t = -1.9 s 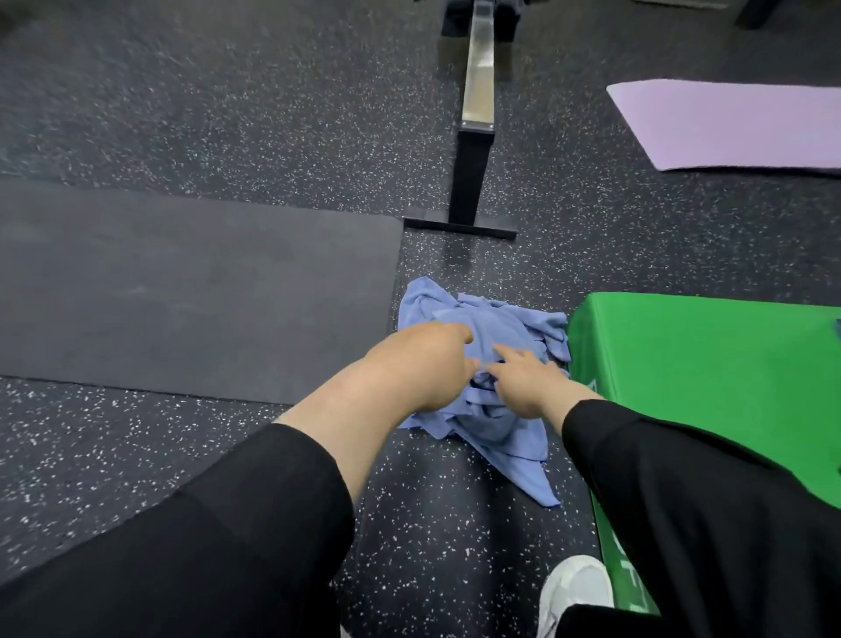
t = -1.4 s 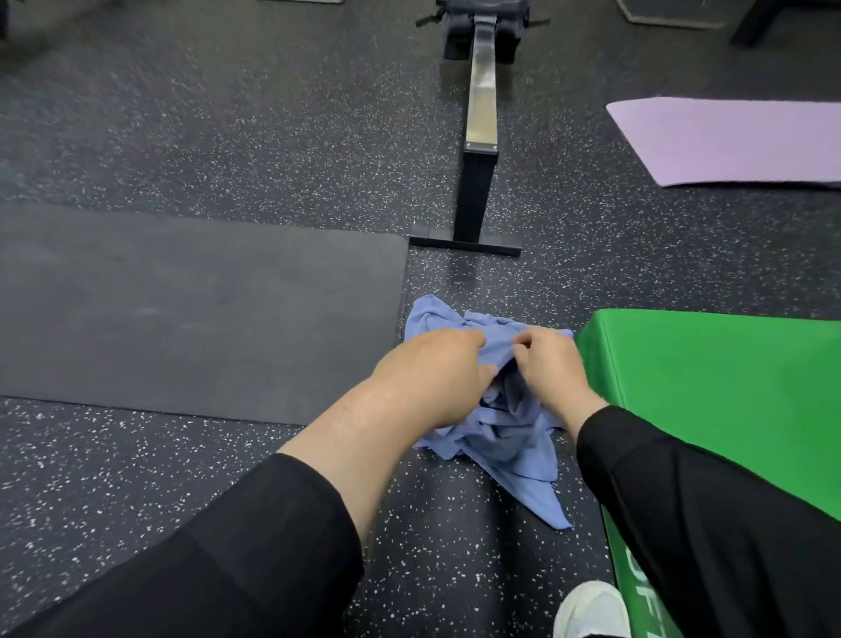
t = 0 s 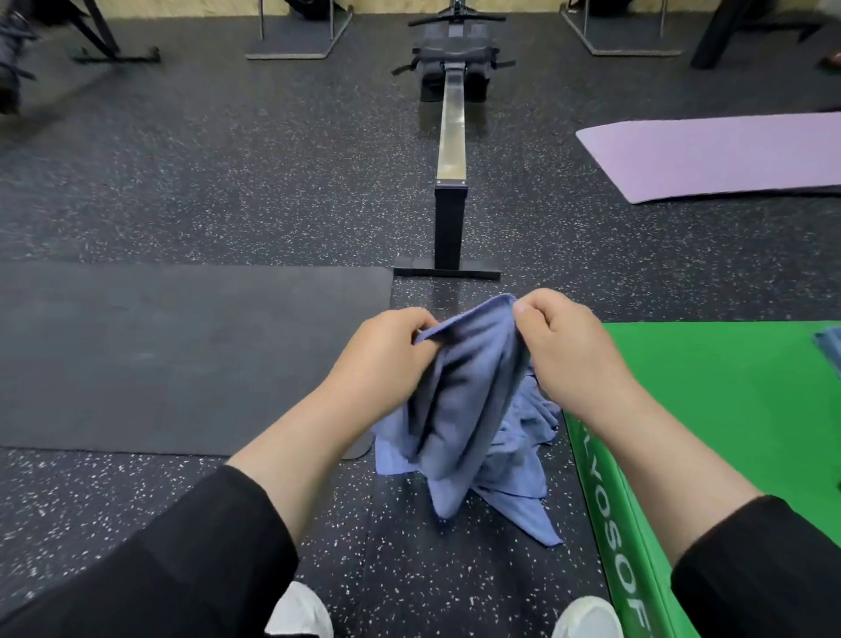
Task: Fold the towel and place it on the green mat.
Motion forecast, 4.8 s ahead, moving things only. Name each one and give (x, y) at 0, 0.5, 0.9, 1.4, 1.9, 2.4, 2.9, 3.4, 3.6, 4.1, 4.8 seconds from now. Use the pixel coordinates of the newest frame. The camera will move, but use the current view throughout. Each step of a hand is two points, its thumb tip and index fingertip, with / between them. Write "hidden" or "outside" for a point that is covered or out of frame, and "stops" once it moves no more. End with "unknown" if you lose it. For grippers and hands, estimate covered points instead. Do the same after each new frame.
blue towel: (463, 395) (484, 397) (473, 387) (459, 424) (436, 367) (450, 432) (469, 404) (426, 412) (453, 412) (435, 417) (442, 449)
left hand: (436, 335)/(438, 348) (401, 326)/(406, 339) (444, 304)/(454, 325) (468, 338)/(469, 310) (379, 281)/(376, 310) (470, 338)/(464, 349) (443, 344)/(460, 315) (389, 306)/(387, 316) (447, 342)/(466, 310) (432, 336)/(430, 335) (460, 365)/(457, 375)
right hand: (522, 306)/(525, 337) (526, 294)/(543, 328) (504, 304)/(510, 332) (480, 322)/(466, 328) (499, 338)/(505, 342) (474, 341)/(478, 338) (460, 360)/(475, 355) (469, 354)/(510, 364) (460, 361)/(465, 356) (461, 355)/(487, 381) (451, 361)/(464, 365)

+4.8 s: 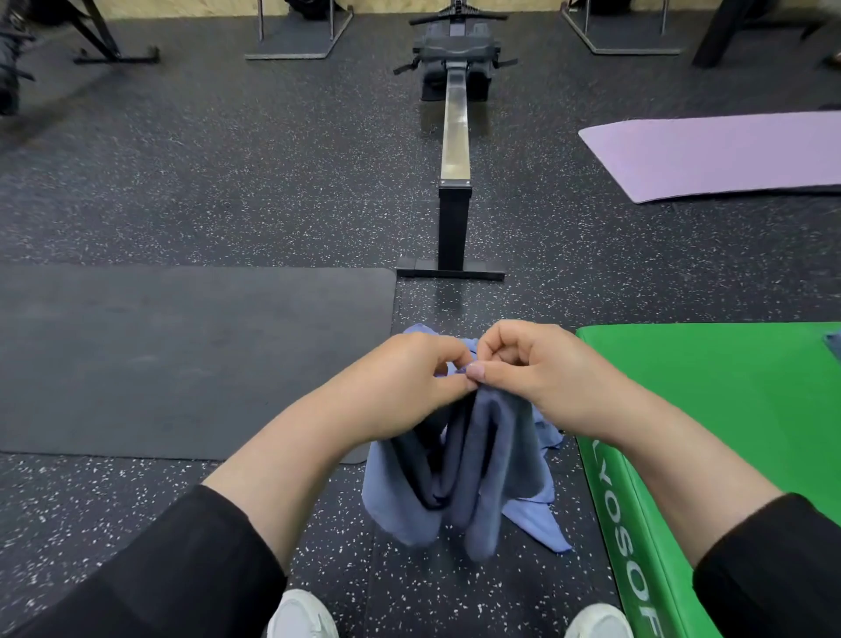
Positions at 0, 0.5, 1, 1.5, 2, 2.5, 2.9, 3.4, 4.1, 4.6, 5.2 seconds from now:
blue towel: (457, 460) (475, 382) (484, 434) (477, 404) (479, 429) (501, 402) (496, 419) (484, 432) (468, 427) (475, 400) (502, 429)
left hand: (473, 372)/(471, 382) (384, 309)/(387, 324) (424, 353)/(442, 305) (483, 335)/(469, 355) (476, 344)/(458, 380) (470, 354)/(510, 356) (480, 351)/(488, 369) (512, 372)/(507, 361) (464, 335)/(484, 336) (459, 316)/(471, 329) (482, 324)/(492, 335)
right hand: (464, 367)/(477, 372) (512, 349)/(566, 364) (504, 342)/(493, 335) (490, 338)/(486, 331) (496, 341)/(485, 342) (518, 339)/(499, 330) (523, 347)/(496, 328) (509, 327)/(493, 319) (497, 359)/(491, 351) (527, 319)/(515, 329) (513, 312)/(498, 317)

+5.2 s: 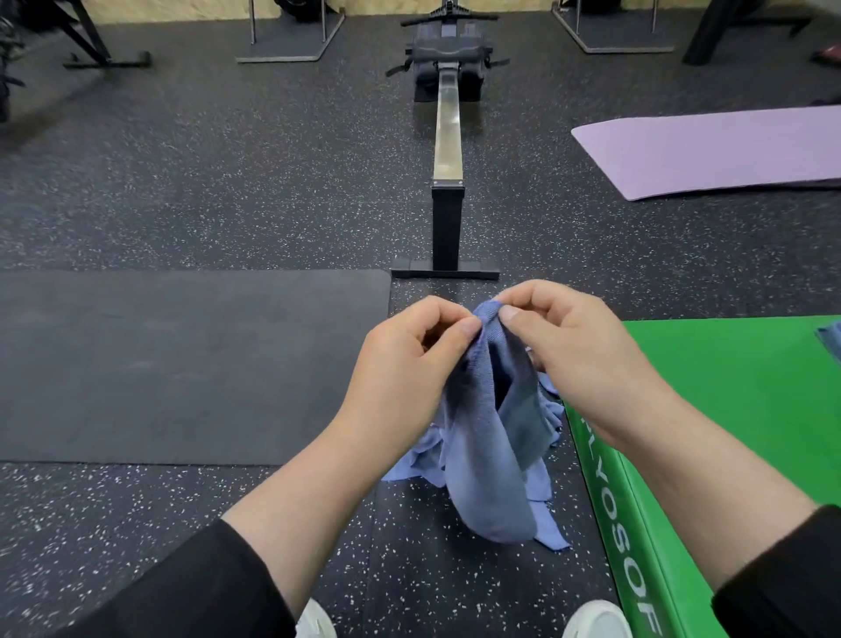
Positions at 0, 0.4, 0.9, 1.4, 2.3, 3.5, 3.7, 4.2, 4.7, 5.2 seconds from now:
blue towel: (493, 428) (454, 420) (469, 419) (481, 417) (461, 388) (451, 464) (464, 465) (464, 417) (457, 388) (458, 424)
left hand: (471, 323)/(481, 334) (468, 327)/(464, 346) (478, 343)/(484, 341) (430, 396)/(426, 398) (292, 341)/(299, 360) (444, 426)/(408, 430) (425, 409)/(406, 421) (312, 362)/(317, 377) (328, 311)/(328, 345) (467, 341)/(476, 346)
right hand: (502, 311)/(487, 315) (470, 329)/(464, 331) (490, 320)/(482, 331) (522, 310)/(525, 324) (650, 304)/(635, 308) (469, 373)/(481, 368) (481, 382)/(492, 391) (587, 342)/(573, 353) (574, 329)/(570, 353) (469, 349)/(442, 348)

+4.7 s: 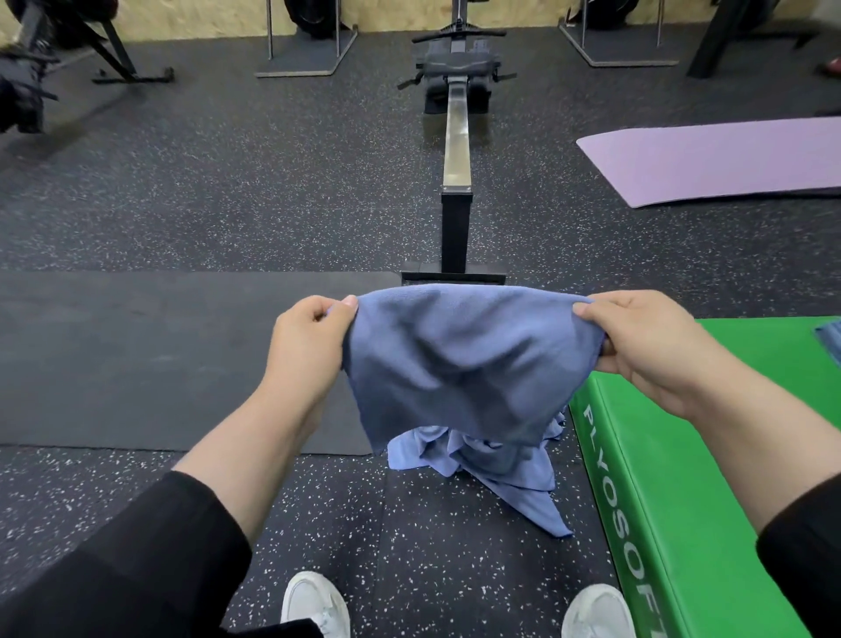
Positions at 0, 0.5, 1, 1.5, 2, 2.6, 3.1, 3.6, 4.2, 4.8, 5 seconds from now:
blue towel: (467, 362) (448, 310) (487, 273) (481, 313) (458, 302) (444, 318) (459, 306) (474, 325) (583, 397) (699, 396) (707, 401)
left hand: (354, 293)/(353, 323) (475, 321)/(483, 323) (471, 328)/(492, 338) (465, 355)/(443, 352) (453, 318)/(421, 339) (450, 317)/(450, 280) (469, 335)/(467, 305) (489, 372)/(484, 365) (475, 466)/(456, 452) (545, 426)/(531, 432) (579, 430)/(573, 438)
right hand: (570, 309)/(567, 333) (477, 329)/(453, 328) (497, 319)/(492, 333) (515, 324)/(487, 333) (516, 313)/(490, 315) (482, 329)/(482, 342) (503, 310)/(474, 304) (507, 284)/(495, 276) (658, 284)/(646, 275) (744, 389)/(740, 388) (767, 406)/(761, 406)

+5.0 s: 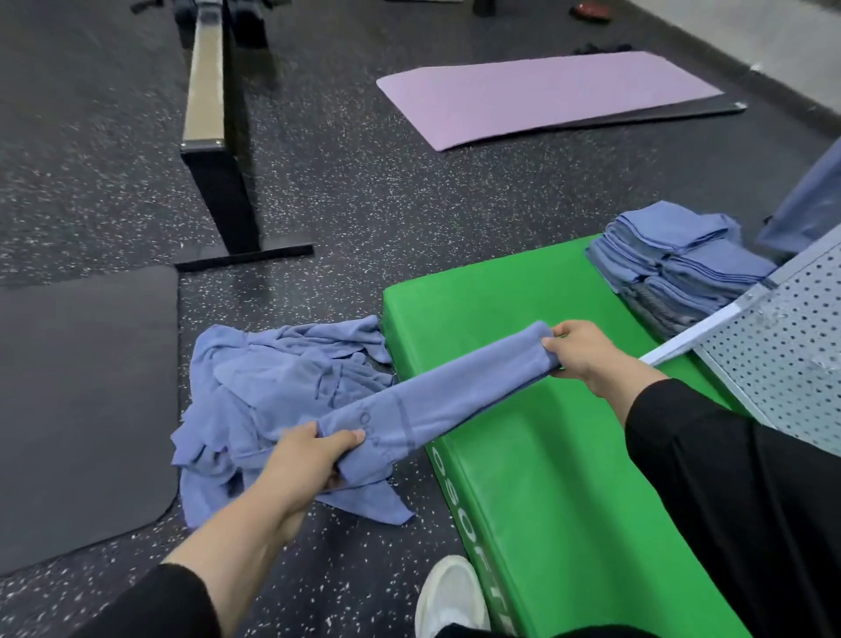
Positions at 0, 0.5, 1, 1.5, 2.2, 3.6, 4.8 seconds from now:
blue towel: (440, 397) (517, 354) (505, 358) (447, 390) stops
blue towel: (269, 388) (269, 388) (269, 388) (269, 388) (214, 320) (71, 493) (160, 452)
left hand: (364, 433)/(361, 444) (449, 378)/(419, 369) (449, 420)/(440, 407) (197, 453)/(182, 457) (117, 379)/(128, 352) outside (41, 463)/outside
right hand: (546, 341)/(542, 342) (593, 325)/(606, 313) (508, 364)/(516, 349) (271, 407)/(281, 391) (200, 229)/(199, 236) outside/(30, 263) (140, 227)/(136, 264)

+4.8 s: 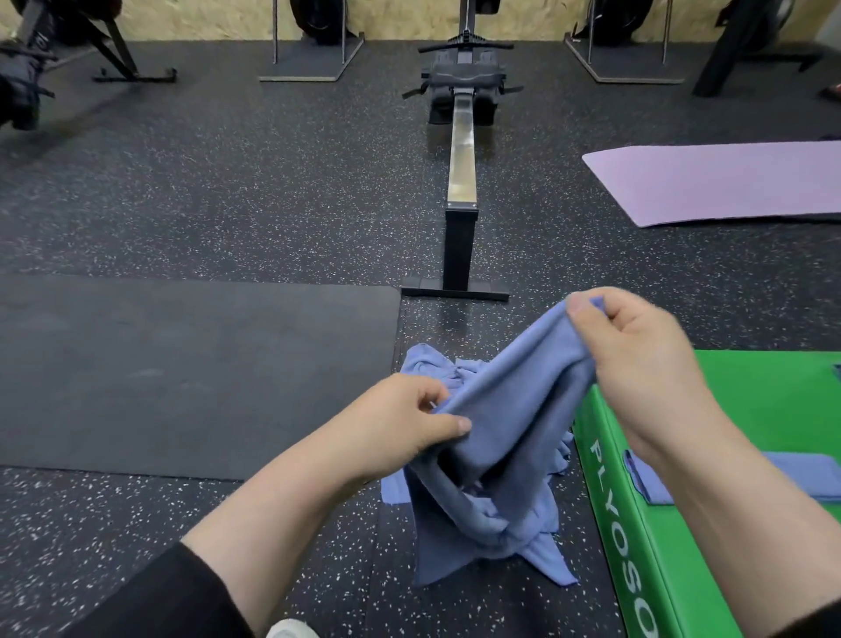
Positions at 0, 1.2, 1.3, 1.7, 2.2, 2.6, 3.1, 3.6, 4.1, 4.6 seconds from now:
blue towel: (499, 441) (496, 432) (490, 449) (483, 473) (493, 448) (493, 473) (487, 449) (485, 429) (465, 435) (460, 427)
left hand: (470, 425)/(428, 431) (486, 398)/(470, 407) (487, 397)/(469, 408) (487, 400)/(463, 412) (479, 387)/(476, 405) (430, 395)/(436, 400) (447, 385)/(458, 399) (426, 348)/(407, 392) (474, 375)/(455, 403) (447, 368)/(456, 371)
right hand: (573, 296)/(556, 316) (488, 386)/(475, 344) (485, 386)/(478, 373) (485, 384)/(493, 389) (491, 385)/(470, 347) (540, 352)/(542, 366) (498, 376)/(504, 388) (526, 355)/(527, 335) (493, 355)/(490, 373) (487, 368)/(474, 363)

